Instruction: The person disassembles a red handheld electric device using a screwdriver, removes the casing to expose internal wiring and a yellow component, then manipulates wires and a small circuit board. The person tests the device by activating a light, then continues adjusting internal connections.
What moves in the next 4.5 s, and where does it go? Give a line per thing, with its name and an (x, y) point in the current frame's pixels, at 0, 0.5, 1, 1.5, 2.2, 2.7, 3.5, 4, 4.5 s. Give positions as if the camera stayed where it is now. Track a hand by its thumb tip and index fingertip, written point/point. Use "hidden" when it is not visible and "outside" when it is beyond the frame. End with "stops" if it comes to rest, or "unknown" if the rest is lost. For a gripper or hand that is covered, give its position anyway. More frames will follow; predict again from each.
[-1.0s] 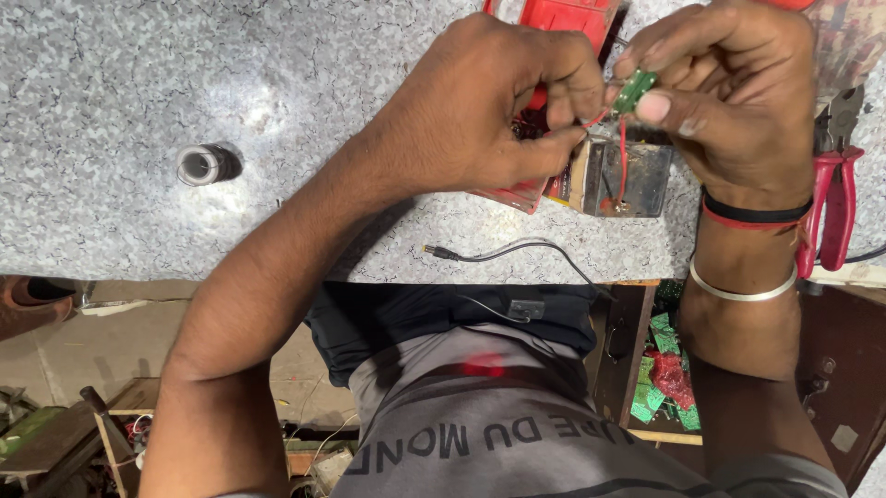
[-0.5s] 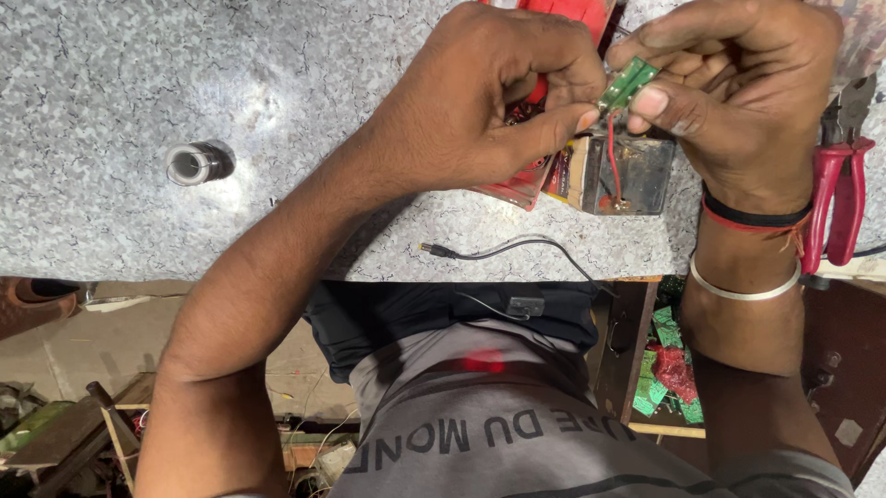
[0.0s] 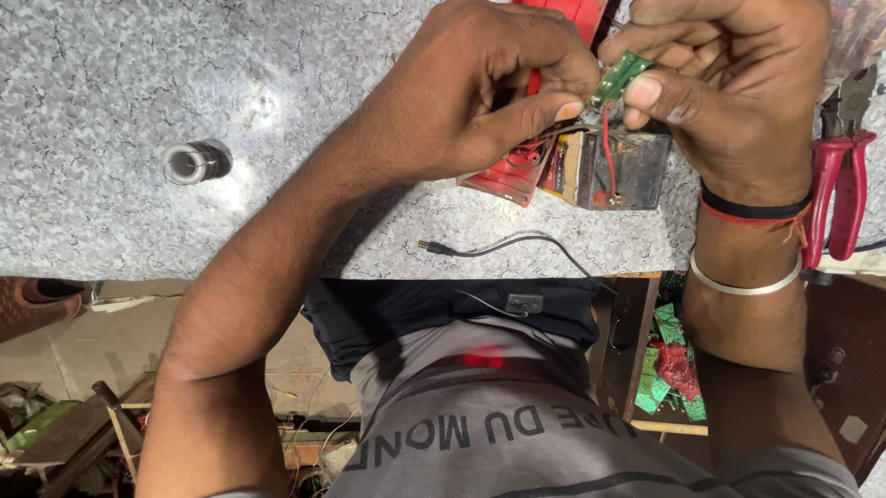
small green circuit board with wires: (619, 77) (622, 63) (607, 70) (608, 75) (594, 82) (625, 62) (611, 68) (614, 79) (588, 84)
round silver lamp reflector: hidden (467, 155) (503, 151) (475, 170) (461, 161) (449, 153) (498, 146) (521, 175) (521, 175)
left hand: (573, 110)/(576, 98) (440, 146)/(500, 123) (509, 135)/(499, 101) (555, 93)/(550, 86) (550, 103)/(533, 105) (451, 160)/(492, 126) (479, 115)/(504, 89) (566, 83)/(561, 81) (558, 87)/(547, 96)
right hand: (636, 72)/(648, 25) (639, 59)/(642, 3) (624, 68)/(629, 13) (618, 75)/(628, 21) (608, 74)/(619, 36) (631, 49)/(643, 24) (622, 69)/(622, 44) (625, 65)/(625, 40) (599, 69)/(606, 44)

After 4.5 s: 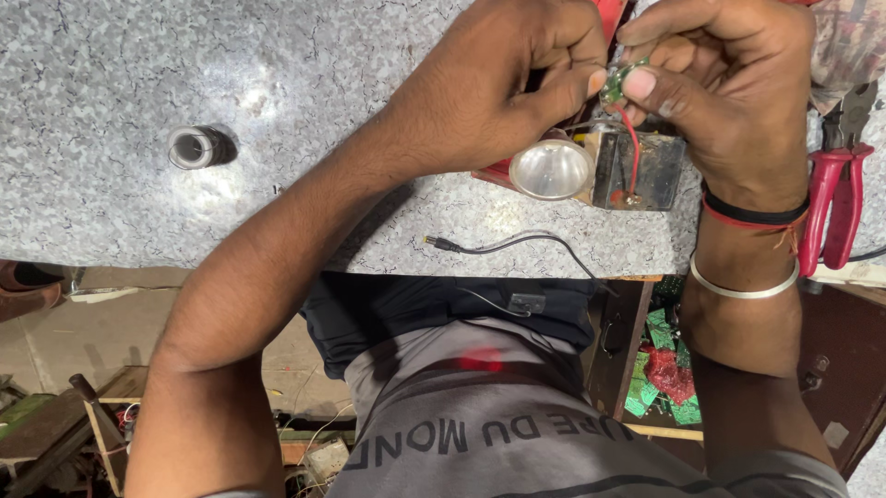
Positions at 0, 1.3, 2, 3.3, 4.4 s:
small green circuit board with wires: (620, 80) (651, 63) (643, 60) (623, 71) (632, 47)
round silver lamp reflector: (551, 169) (557, 87) (521, 172) (521, 172) (514, 159)
left hand: (592, 81)/(580, 90) (546, 90)/(559, 62) (585, 87)/(584, 82) (597, 78)/(593, 79) (599, 53)/(589, 49)
right hand: (631, 66)/(639, 42) (677, 43)/(695, 15) (635, 79)/(639, 73) (644, 61)/(625, 85) (651, 93)/(635, 37)

